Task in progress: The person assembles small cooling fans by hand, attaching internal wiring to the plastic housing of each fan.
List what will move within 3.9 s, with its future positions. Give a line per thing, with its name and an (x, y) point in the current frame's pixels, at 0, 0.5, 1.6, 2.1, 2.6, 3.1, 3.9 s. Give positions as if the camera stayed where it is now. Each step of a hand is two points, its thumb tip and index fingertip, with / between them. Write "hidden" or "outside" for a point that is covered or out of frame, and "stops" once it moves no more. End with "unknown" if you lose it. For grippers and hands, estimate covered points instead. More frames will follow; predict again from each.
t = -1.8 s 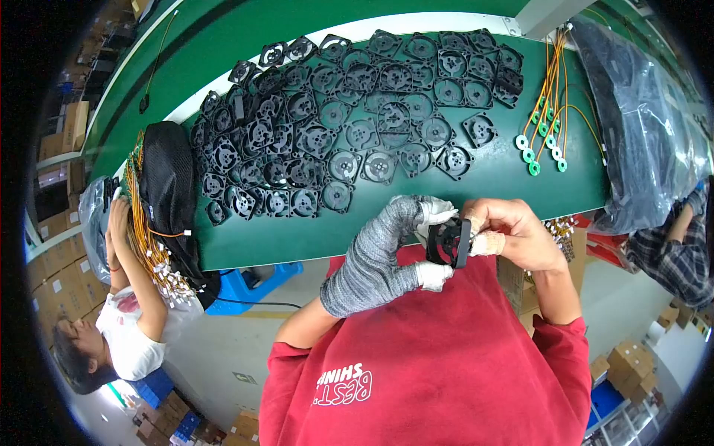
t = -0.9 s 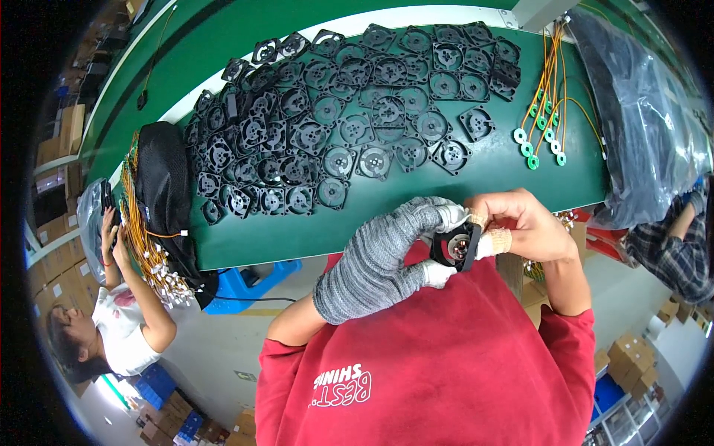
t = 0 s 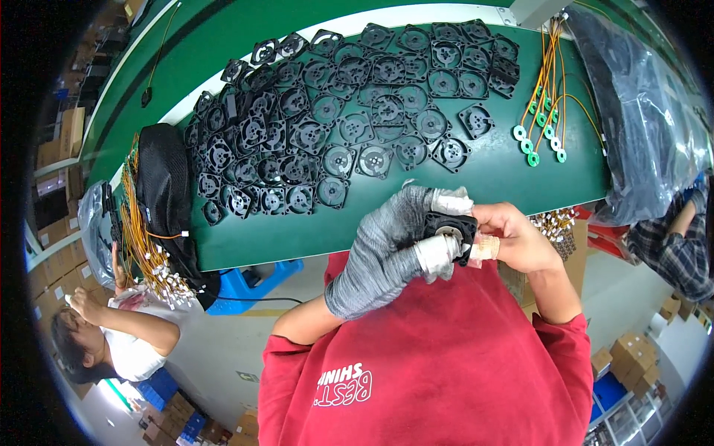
black fan housing with orange wire: (451, 235) (447, 231) (451, 241) (438, 223) (428, 226) (429, 236) (433, 252)
left hand: (449, 245)/(456, 203) (452, 242)/(455, 197) (442, 260)/(457, 220) (423, 231)/(441, 184) (429, 233)/(444, 184) (435, 242)/(442, 201) (457, 284)/(458, 232)
right hand: (463, 245)/(466, 245) (463, 245)/(464, 245) (469, 229)/(462, 236) (451, 224)/(450, 232) (461, 238)/(466, 224) (477, 237)/(474, 221) (470, 263)/(472, 256)

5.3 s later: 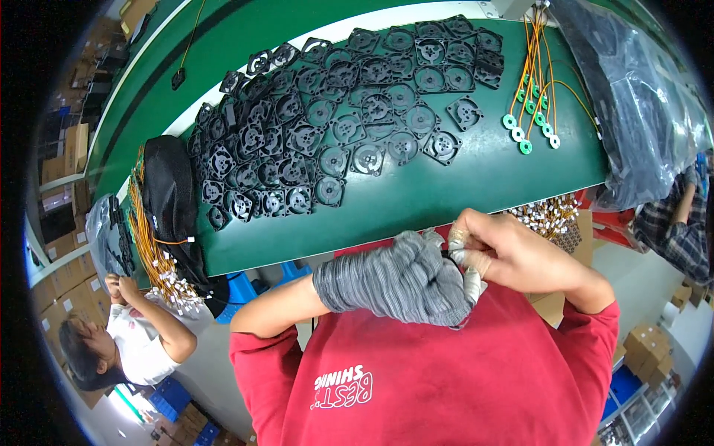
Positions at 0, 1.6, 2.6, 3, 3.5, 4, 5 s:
black fan housing with orange wire: (448, 256) (427, 225) hidden hidden (435, 209) outside outside
black plastic fan housing: (442, 146) (442, 146) (442, 146) (442, 146) (442, 146) (442, 146) (437, 191)
left hand: (451, 266)/(456, 270) (439, 247)/(446, 205) (443, 254)/(444, 216) (453, 232)/(455, 197) (440, 231)/(441, 197) outside (443, 192)/(466, 166)
right hand: (464, 257)/(463, 248) (468, 230)/(479, 213) (474, 234)/(481, 214) (476, 204)/(480, 197) (480, 214)/(483, 201) (626, 73)/(636, 53) (540, 148)/(540, 129)

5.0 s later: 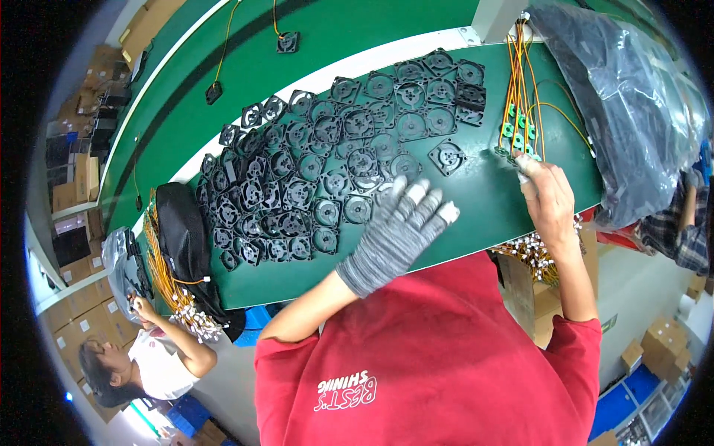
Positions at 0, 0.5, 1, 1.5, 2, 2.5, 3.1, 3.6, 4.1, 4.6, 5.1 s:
black plastic fan housing: (426, 231) (425, 250) (403, 246) (402, 260) (427, 302) (441, 314) (442, 295) (449, 256) (406, 254) (392, 264) (387, 257)
green ring board with orange wire: (502, 152) (520, 180) (473, 224) (421, 268) (441, 312) (444, 309) (448, 305) (431, 280) (415, 255) (400, 268) (394, 257)
left hand: (431, 233)/(451, 208) (421, 275)/(427, 249) (400, 270)/(396, 213) (407, 291)/(401, 225) (435, 348)/(437, 280) (457, 360)/(460, 299) (449, 323)/(464, 273) (472, 270)/(471, 236) (415, 255)/(423, 241) (393, 273)/(400, 252) (390, 259)/(401, 243)
right hand: (527, 182)/(524, 165) (534, 180)/(532, 163) (646, 179)/(646, 107) (439, 275)/(435, 267) (457, 329)/(449, 318) (462, 332)/(464, 321) (456, 316)/(454, 310) (472, 270)/(466, 267) (426, 273)/(423, 267) (407, 281)/(407, 275) (407, 274)/(402, 265)

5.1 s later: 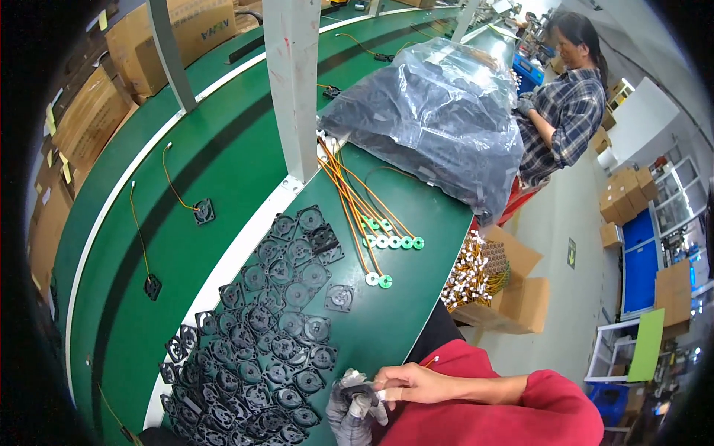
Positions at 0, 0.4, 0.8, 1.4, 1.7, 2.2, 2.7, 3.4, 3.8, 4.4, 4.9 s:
black plastic fan housing: (359, 395) (361, 396) (378, 393) (398, 381) (419, 390) (400, 392) (402, 401) (405, 405) (420, 398) (406, 394) (437, 397)
green ring board with orange wire: (364, 391) (367, 395) (385, 391) (398, 381) (400, 383) (403, 387) (406, 398) (409, 403) (425, 397) (434, 397) (441, 396)
left hand: (362, 396)/(360, 380) (356, 397)/(351, 382) (382, 394)/(370, 382) (417, 394)/(377, 358) (432, 404)/(415, 381) (413, 398)/(384, 377) (418, 400)/(392, 383) (424, 405)/(399, 387) (436, 411)/(408, 402) (411, 423)/(397, 415) (450, 416)/(417, 408)
right hand: (384, 394)/(375, 392) (381, 396)/(379, 395) (402, 390)/(399, 386) (419, 377)/(414, 373) (429, 378)/(420, 378) (416, 382)/(414, 379) (426, 384)/(417, 381) (432, 386)/(422, 387) (441, 377)/(427, 387) (425, 376)/(413, 366) (451, 386)/(451, 374)

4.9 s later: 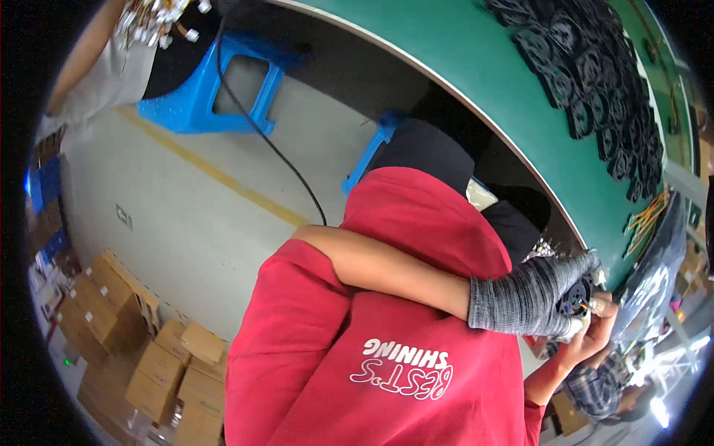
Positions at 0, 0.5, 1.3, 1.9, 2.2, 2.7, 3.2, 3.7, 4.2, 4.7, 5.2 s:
black plastic fan housing: (576, 298) (536, 278) (529, 252) (531, 252) (527, 263) (533, 248) (525, 249) (536, 245) (547, 241) (587, 212) hidden
green ring board with orange wire: (582, 304) (539, 285) (530, 262) (532, 262) (528, 274) (535, 266) (532, 267) (541, 263) (551, 258) (588, 230) hidden
left hand: (574, 322)/(588, 283) (556, 314)/(584, 274) (567, 296)/(588, 260) (565, 292)/(591, 256) (573, 308)/(604, 268) (576, 284)/(599, 255) (571, 283)/(581, 258) (568, 279)/(586, 273) (584, 270)/(589, 246) (633, 260)/(637, 231) unknown
right hand: (583, 311)/(587, 307) (558, 298)/(564, 296) (574, 285)/(585, 282) (576, 286)/(587, 281) (581, 291)/(578, 285) (588, 285)/(589, 277) (585, 289)/(587, 281) (584, 288)/(594, 282) (598, 278)/(601, 271) (625, 282)/(627, 275) (613, 240)/(627, 228)

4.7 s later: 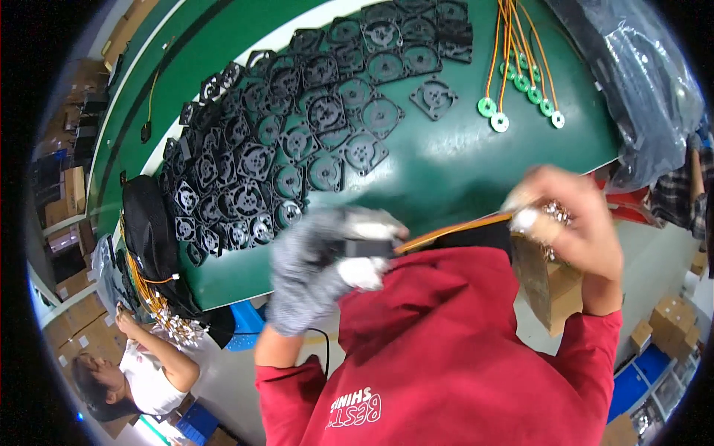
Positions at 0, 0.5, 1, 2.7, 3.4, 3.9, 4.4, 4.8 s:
black plastic fan housing: (368, 248) (244, 12) (169, 94) stops
black plastic fan housing: (455, 33) (455, 33) (467, 35) (402, 225) (434, 251) (440, 259) (434, 252) (442, 253)
green ring board with orange wire: (395, 250) (242, 9) (171, 91) stops
green ring board with orange wire: (500, 122) (492, 117) (506, 96) hidden (451, 254) (443, 263) (442, 257) (453, 257)
left hand: (389, 271)/(383, 223) (233, 5)/(236, 11) (458, 44)/(474, 12) (400, 247)/(368, 210) (435, 287)/(419, 206) (446, 294)/(446, 219) (441, 286)/(440, 216) (443, 286)/(448, 218)
right hand: (532, 208)/(531, 191) (512, 146)/(498, 121) (518, 128)/(517, 105) unknown

